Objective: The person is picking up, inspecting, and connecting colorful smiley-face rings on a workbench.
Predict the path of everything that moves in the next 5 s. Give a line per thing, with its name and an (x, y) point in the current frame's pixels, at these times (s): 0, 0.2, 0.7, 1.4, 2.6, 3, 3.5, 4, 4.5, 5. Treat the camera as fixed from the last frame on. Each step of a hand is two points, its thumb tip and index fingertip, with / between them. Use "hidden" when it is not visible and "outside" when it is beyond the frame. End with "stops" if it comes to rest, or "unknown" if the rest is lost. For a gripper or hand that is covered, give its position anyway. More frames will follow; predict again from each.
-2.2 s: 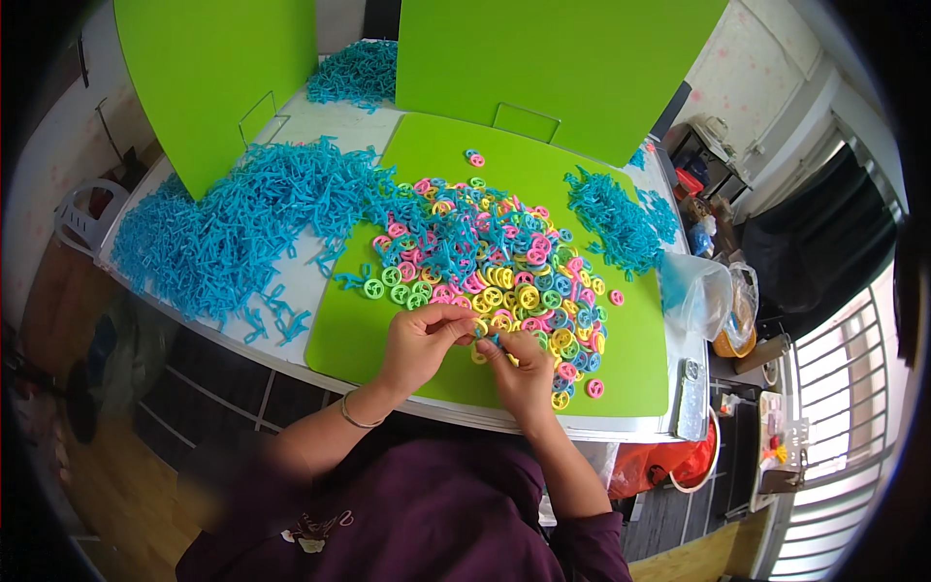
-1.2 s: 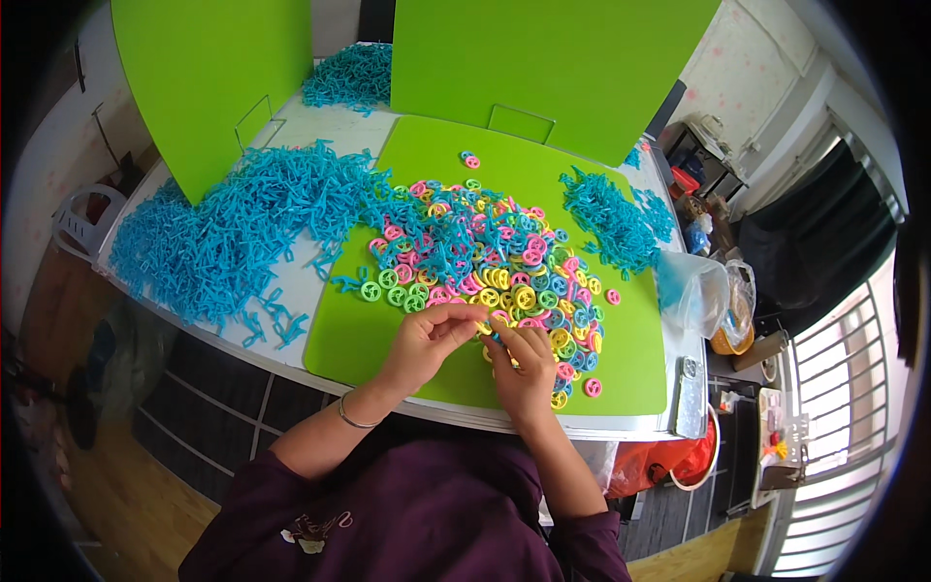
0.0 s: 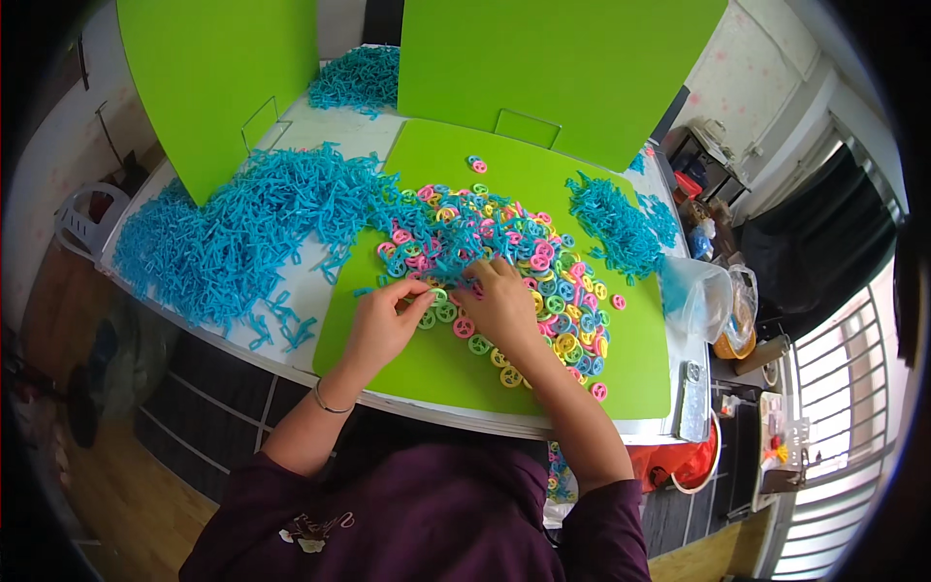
green smiley ring: (436, 297) (450, 299) (488, 293) (487, 299) (488, 318) (504, 332) (523, 349) (504, 367) hidden hidden
blue plastic clip: hidden hidden (514, 299) (505, 310) (500, 337) (531, 301) (525, 314) (499, 341) (498, 335) (495, 331)
left hand: (431, 299)/(427, 295) (443, 298)/(442, 296) (480, 296)/(481, 290) (475, 300)/(481, 290) (475, 312)/(481, 306) (478, 343)/(471, 325) (481, 321)/(477, 313) (477, 311)/(486, 317) (480, 313)/(481, 326) (479, 308)/(475, 320)
right hand: (458, 296)/(471, 275) (492, 289)/(501, 278) (510, 306)/(505, 296) (499, 314)/(492, 310) (513, 332)/(501, 317) (538, 300)/(527, 302) (520, 313)/(518, 307) (498, 331)/(496, 322) (486, 336)/(488, 331) (495, 314)/(494, 315)

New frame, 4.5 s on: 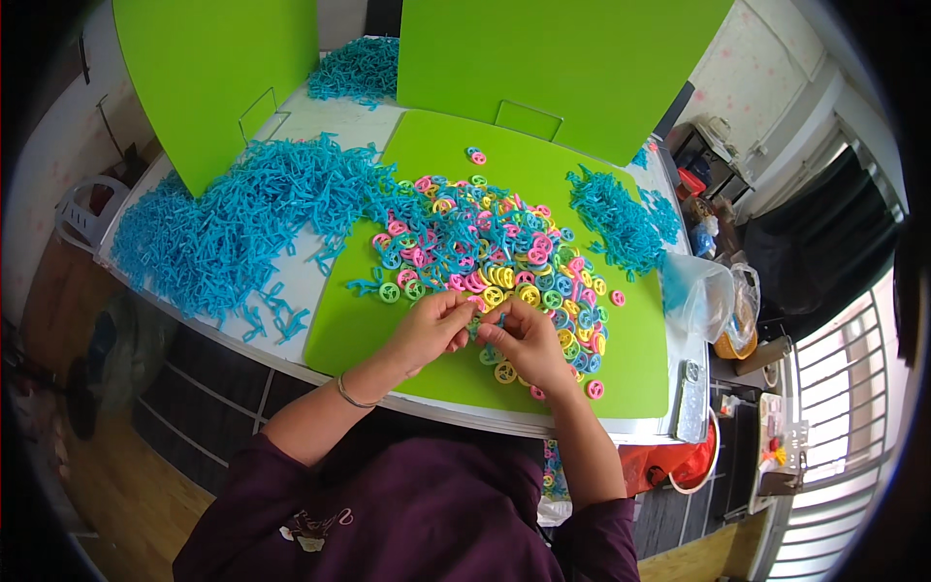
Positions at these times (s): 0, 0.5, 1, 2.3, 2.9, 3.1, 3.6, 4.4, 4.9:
green smiley ring: (388, 291) (388, 291) (388, 291) (430, 275) (419, 256) (417, 258) (475, 276) (479, 288) (467, 294)
blue plastic clip: hidden hidden hidden hidden hidden (443, 281) (500, 286) (491, 299) (469, 314)
left hand: (475, 306)/(476, 319) (474, 301)/(470, 313) (472, 302)/(466, 311) (430, 282)/(422, 271) (413, 252)/(421, 252) (410, 253)/(417, 252) (463, 276)/(469, 270) (465, 287)/(472, 278) (454, 279)/(464, 268)
right hand: (481, 330)/(484, 325) (491, 307)/(490, 309) (490, 311)/(489, 315) (509, 351)/(508, 339) (439, 288)/(446, 276) (437, 287)/(447, 275) (496, 295)/(492, 290) (491, 305)/(494, 278) (490, 319)/(481, 289)

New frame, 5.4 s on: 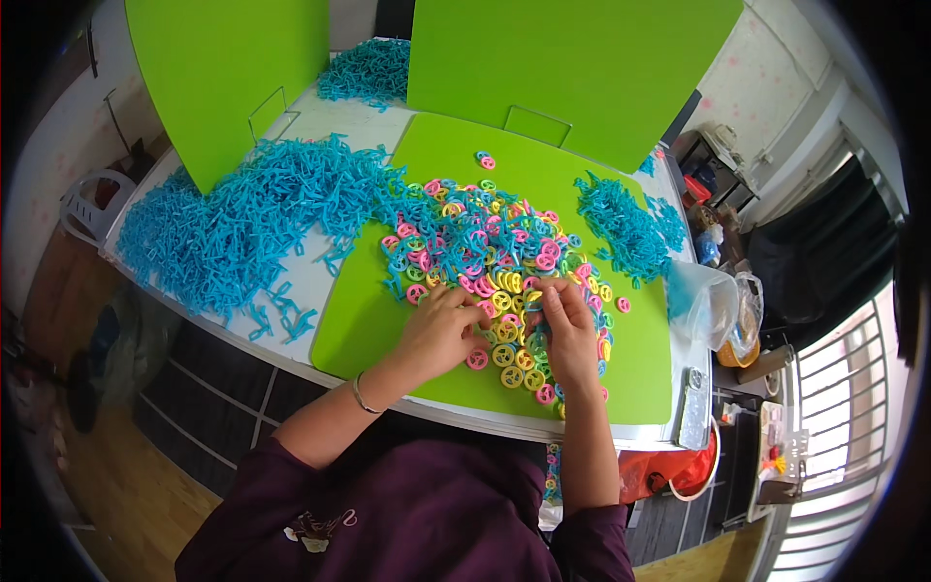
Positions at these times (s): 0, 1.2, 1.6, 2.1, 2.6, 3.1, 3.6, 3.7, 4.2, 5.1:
blue plastic clip: (541, 288) (480, 320) (488, 334) (488, 334) (570, 408) hidden hidden hidden hidden hidden
green smiley ring: hidden (475, 313) (481, 319) (483, 311) (559, 395) hidden hidden hidden hidden hidden
blue plastic clip: hidden hidden hidden hidden hidden (415, 296) (510, 303) (519, 310) (522, 310) (509, 333)
left hand: (488, 330)/(485, 315) (479, 293)/(475, 332) (477, 297)/(466, 333) (474, 295)/(468, 344) (407, 256)/(404, 249) (407, 299)/(396, 289) (466, 297)/(458, 293) (448, 299)/(443, 288) (471, 311)/(469, 296) (481, 309)/(490, 305)
right hand: (545, 292)/(533, 289) (492, 331)/(484, 316) (492, 316)/(485, 303) (495, 308)/(492, 293) (576, 396)/(570, 386) (578, 461)/(572, 433) (529, 285)/(513, 272) (532, 290)/(521, 272) (513, 305)/(510, 299) (517, 301)/(512, 304)

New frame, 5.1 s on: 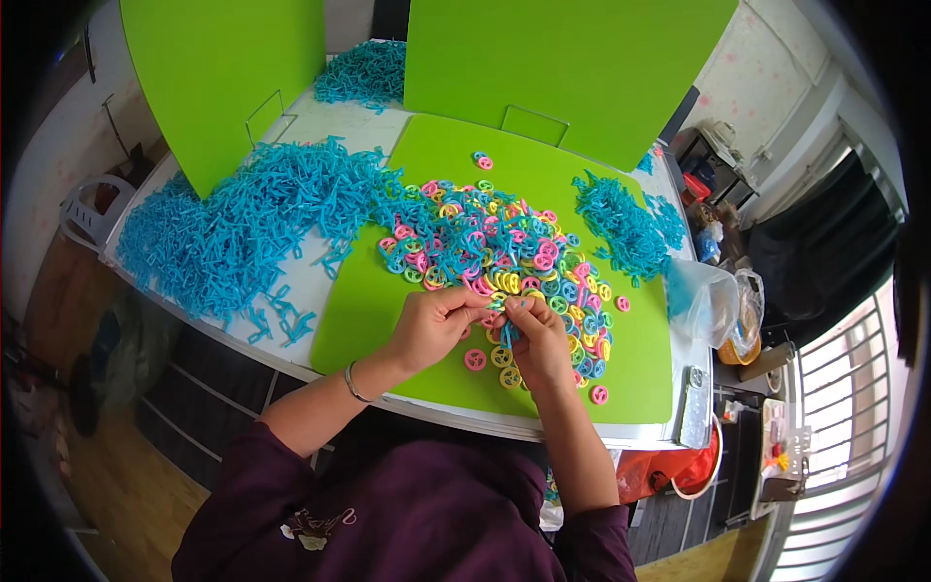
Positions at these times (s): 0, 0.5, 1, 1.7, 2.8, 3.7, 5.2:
blue plastic clip: (506, 333) (501, 338) (507, 332) (490, 333) (484, 328) (489, 320) hidden
left hand: (478, 309)/(487, 305) (478, 302)/(485, 298) (483, 298)/(490, 287) (483, 300)/(491, 287) (478, 299)/(493, 285) (478, 309)/(494, 281) (480, 322)/(497, 292)
right hand: (514, 301)/(509, 304) (509, 306)/(506, 310) (513, 303)/(507, 303) (506, 308)/(502, 311) (506, 311)/(499, 297) (501, 317)/(503, 303) (504, 320)/(504, 300)

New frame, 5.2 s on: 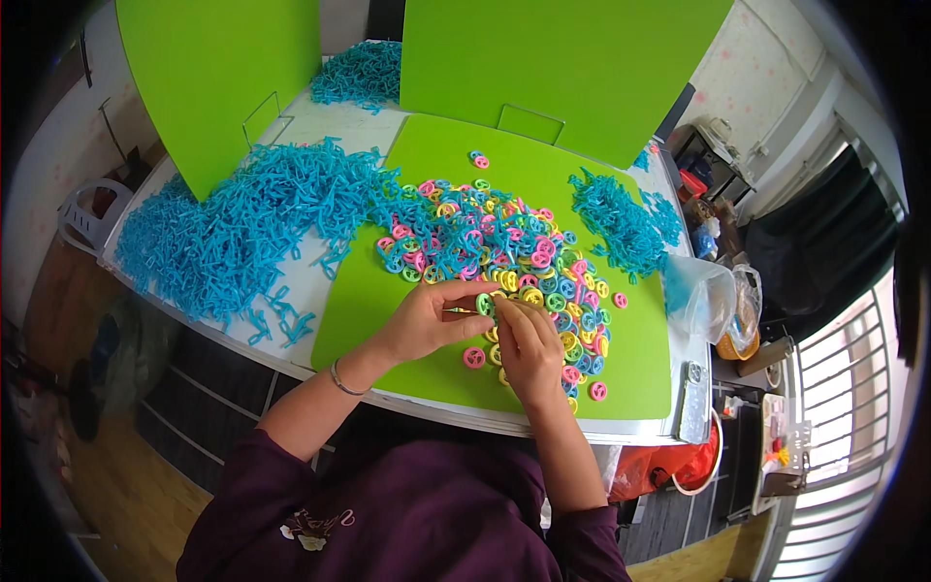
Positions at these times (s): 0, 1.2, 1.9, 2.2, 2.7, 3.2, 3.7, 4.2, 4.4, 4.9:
blue plastic clip: hidden (477, 341) (478, 342) (490, 347) (489, 354) (480, 319) (477, 326) (480, 312) (474, 300) (494, 312)
green smiley ring: (484, 304) (479, 312) (477, 309) (485, 320) (488, 331) (479, 310) (470, 316) (473, 312) (477, 318) (487, 334)
left hand: (479, 320)/(495, 290) (480, 328)/(480, 306) (481, 326)/(483, 306) (480, 330)/(487, 309) (477, 341)/(489, 324) (471, 305)/(475, 301) (469, 301)/(476, 295) (467, 296)/(474, 288) (460, 284)/(471, 284) (435, 326)/(435, 309)
right hand: (502, 318)/(502, 298) (493, 323)/(492, 316) (494, 320)/(491, 312) (498, 319)/(492, 314) (496, 326)/(490, 322) (478, 340)/(484, 309) (490, 324)/(485, 312) (496, 325)/(492, 295) (492, 333)/(468, 314) (489, 324)/(493, 311)

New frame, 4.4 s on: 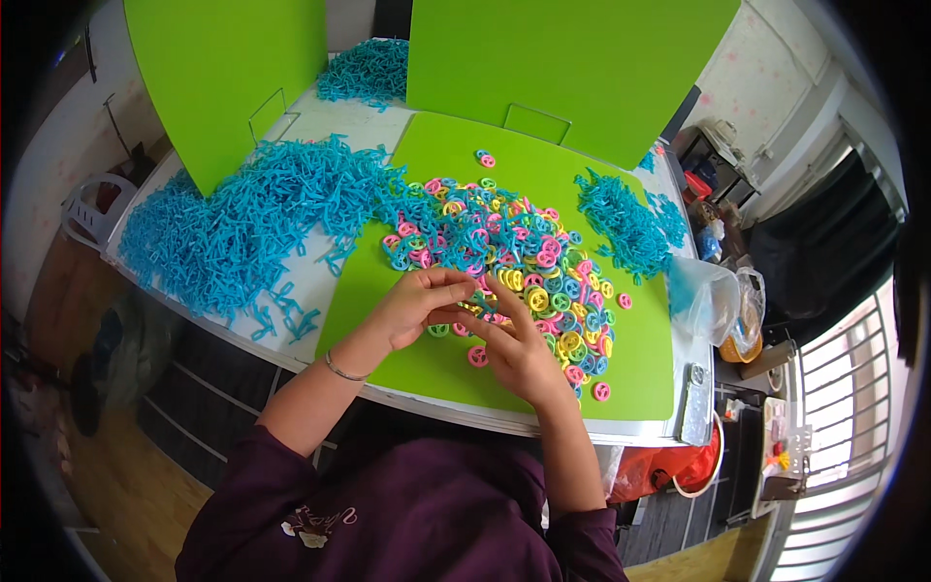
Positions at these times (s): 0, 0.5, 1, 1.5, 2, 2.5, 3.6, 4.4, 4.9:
blue plastic clip: (479, 298) (499, 311) (495, 308) (489, 314) (513, 317) hidden hidden hidden hidden
green smiley ring: (481, 317) (491, 333) (480, 332) hidden hidden hidden hidden hidden hidden
green smiley ring: (438, 329) (438, 325) (477, 302) (480, 305) (495, 305) (645, 438) hidden hidden hidden
handful of blue clips: hidden (288, 315) (288, 315) (288, 315) (288, 315) (285, 307) (487, 288) (462, 297) hidden
handful of blue clips: hidden hidden hidden hidden hidden hidden (377, 188) (399, 187) (460, 229)
left hand: (465, 283)/(475, 283) (440, 324)/(440, 307) (469, 297)/(475, 291) (474, 300)/(480, 296) (467, 311)/(473, 279) (314, 317)/(281, 272) (484, 313)/(506, 290) (415, 227)/(408, 203) (495, 262)/(532, 239)
right hand: (496, 331)/(473, 313) (494, 322)/(497, 310) (490, 318)/(491, 304) (489, 321)/(490, 296) (506, 323)/(510, 303) (643, 454)/(644, 449) (576, 462)/(591, 448) (556, 460)/(571, 442) (559, 466)/(574, 449)

